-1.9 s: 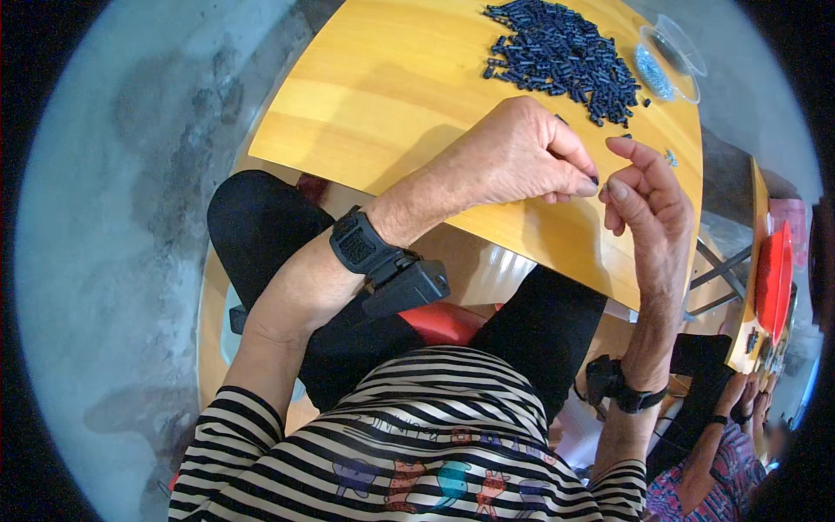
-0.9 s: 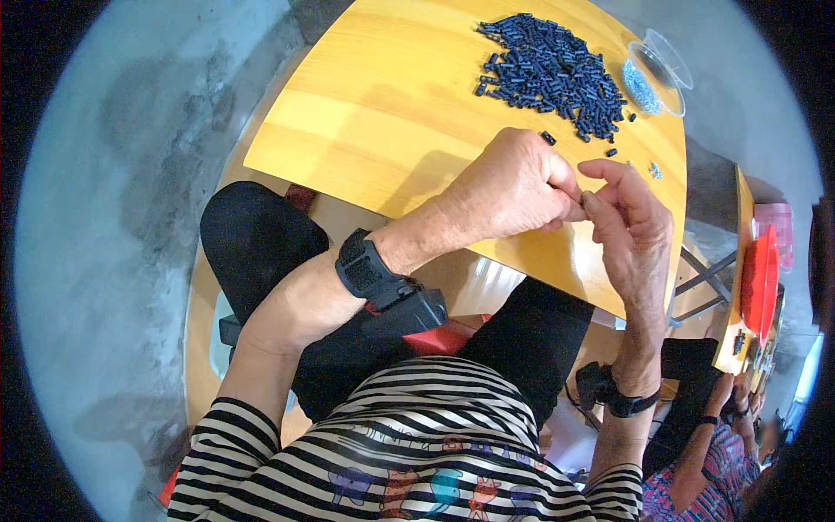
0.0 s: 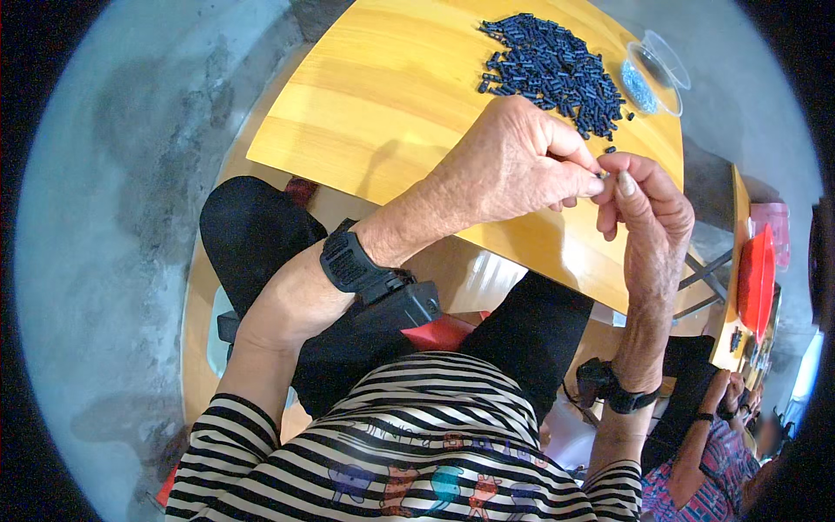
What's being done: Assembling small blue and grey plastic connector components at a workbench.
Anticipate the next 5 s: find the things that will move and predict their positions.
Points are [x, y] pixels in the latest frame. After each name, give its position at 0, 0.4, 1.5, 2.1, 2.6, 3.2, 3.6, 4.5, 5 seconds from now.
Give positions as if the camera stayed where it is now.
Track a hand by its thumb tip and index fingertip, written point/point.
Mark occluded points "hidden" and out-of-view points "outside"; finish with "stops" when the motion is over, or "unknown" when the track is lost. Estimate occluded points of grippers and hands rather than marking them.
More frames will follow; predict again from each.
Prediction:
short dark blue connector: [600, 175] [600, 186] [596, 163] [584, 191] [580, 187] [544, 132] [533, 121] [545, 140] [547, 140]
tiny grey insert: [607, 176] hidden hidden hidden hidden [549, 133] [538, 122] [548, 141] [551, 140]
left hand: [592, 183]/[588, 186] [595, 196]/[589, 194] [597, 171]/[593, 169] [581, 197]/[578, 195] [580, 196]/[577, 193] [544, 139]/[541, 137] [530, 127]/[531, 128] [546, 144]/[544, 146] [547, 144]/[544, 144]
right hand: [617, 174]/[603, 163] [610, 183]/[616, 181] [606, 187]/[607, 160] [590, 207]/[596, 193] [593, 200]/[596, 190] [574, 149]/[576, 134] [557, 141]/[559, 127] [576, 113]/[574, 103] [574, 126]/[574, 119]

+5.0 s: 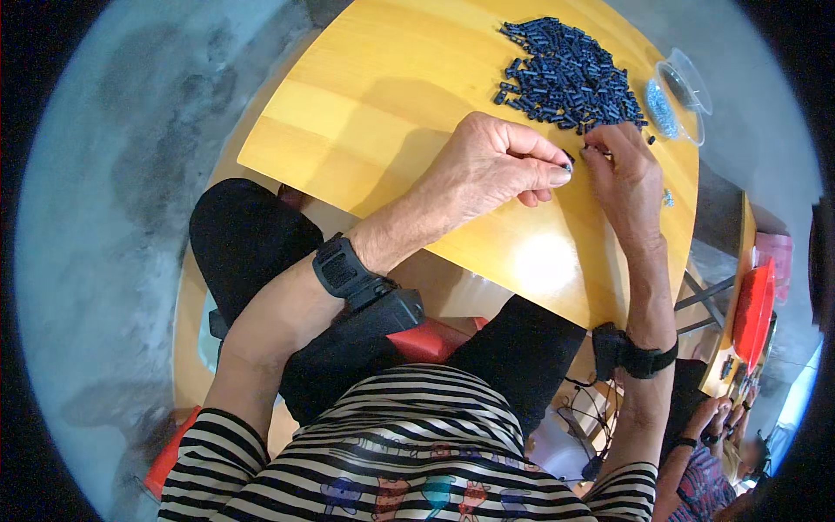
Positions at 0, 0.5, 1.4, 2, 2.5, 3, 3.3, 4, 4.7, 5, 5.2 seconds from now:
short dark blue connector: [566, 167] [577, 175] [592, 199] [597, 205] [597, 206] [599, 207] [603, 205] [650, 207] [650, 217] [644, 211] [645, 204]
dark blue connector sleeve: [583, 147] [591, 159] [610, 191] [608, 196] [606, 197] [610, 198] [610, 197] [658, 202] [661, 213] [655, 209] [658, 199]
tiny grey insert: [570, 168] [581, 176] [596, 201] hidden hidden hidden hidden hidden hidden hidden hidden
left hand: [566, 173]/[561, 170] [571, 183]/[572, 176] [587, 207]/[584, 199] [592, 214]/[588, 208] [592, 216]/[588, 211] [595, 215]/[591, 209] [598, 214]/[595, 212] [645, 220]/[641, 215] [648, 236]/[648, 224] [644, 230]/[644, 219] [641, 217]/[641, 208]
right hand: [594, 149]/[595, 142] [590, 169]/[585, 162] [622, 191]/[608, 179] [617, 196]/[606, 179] [617, 200]/[606, 179] [621, 200]/[610, 179] [617, 198]/[611, 179] [681, 207]/[658, 183] [683, 194]/[656, 171] [674, 188]/[648, 170] [672, 173]/[646, 156]

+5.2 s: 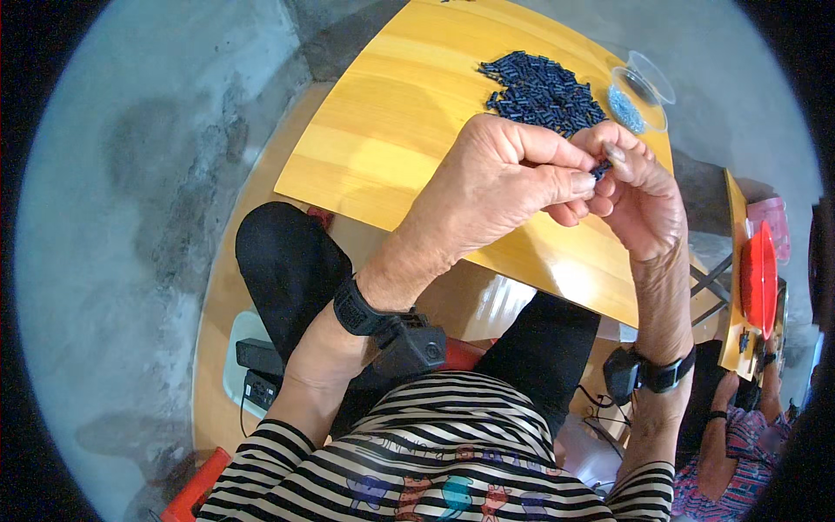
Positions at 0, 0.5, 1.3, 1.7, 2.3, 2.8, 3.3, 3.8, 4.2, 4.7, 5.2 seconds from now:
short dark blue connector: [595, 172] [588, 176] [585, 177] [578, 173] hidden hidden [545, 199] hidden hidden hidden hidden
dark blue connector sleeve: [604, 166] [595, 169] [592, 164] [583, 167] hidden hidden [550, 197] hidden hidden hidden hidden
left hand: [590, 178]/[592, 175] [582, 176]/[585, 181] [578, 162]/[587, 168] [577, 179]/[580, 176] [549, 206]/[546, 196] [543, 204]/[535, 197] [537, 207]/[530, 201] [539, 205]/[535, 204] [540, 198]/[530, 190] [538, 203]/[532, 190] [535, 196]/[526, 191]
right hand: [612, 145]/[591, 139] [605, 150]/[588, 148] [606, 143]/[584, 141] [590, 148]/[570, 140] [552, 188]/[546, 183] [544, 190]/[540, 187] [567, 163]/[557, 166] [557, 110]/[519, 114] [522, 149]/[487, 121] [517, 168]/[490, 118] [522, 141]/[497, 119]

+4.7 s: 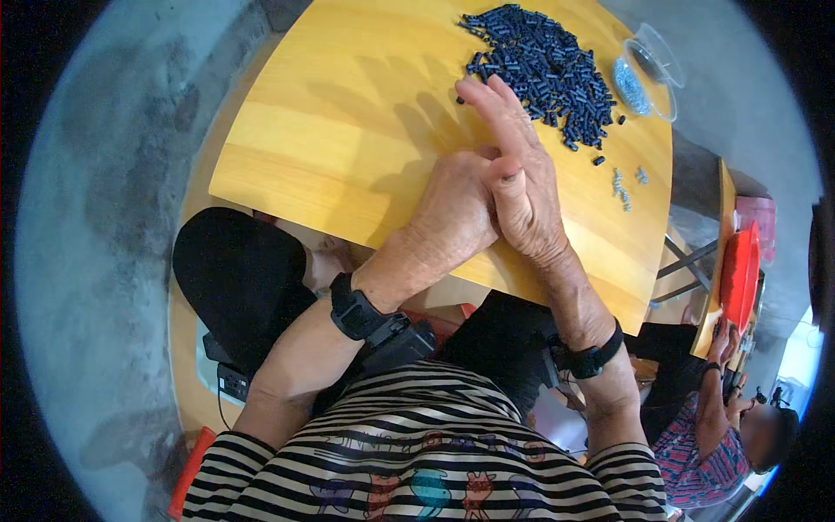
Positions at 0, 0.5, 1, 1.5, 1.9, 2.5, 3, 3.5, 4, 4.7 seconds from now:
dark blue connector: [535, 147] [535, 147] [535, 147] [541, 146] hidden hidden hidden [527, 160] [537, 157] [565, 200]
dark blue connector sleeve: hidden hidden hidden hidden hidden hidden [566, 141] [563, 131] [596, 161] [587, 187]
left hand: [522, 195]/[517, 179] [519, 184]/[508, 177] [548, 232]/[542, 222] [540, 153]/[538, 141] [533, 150]/[531, 144] [516, 160]/[515, 152] [519, 168]/[521, 158] [522, 167]/[521, 156] [535, 165]/[537, 150] [554, 207]/[557, 191]
right hand: [507, 177]/[470, 88] [515, 132]/[481, 91] [560, 227]/[564, 221] [692, 268]/[691, 261] [684, 265]/[684, 256] [589, 191]/[589, 183] [575, 128]/[574, 122] [569, 115]/[569, 117] [608, 151]/[590, 130] [610, 199]/[592, 172]

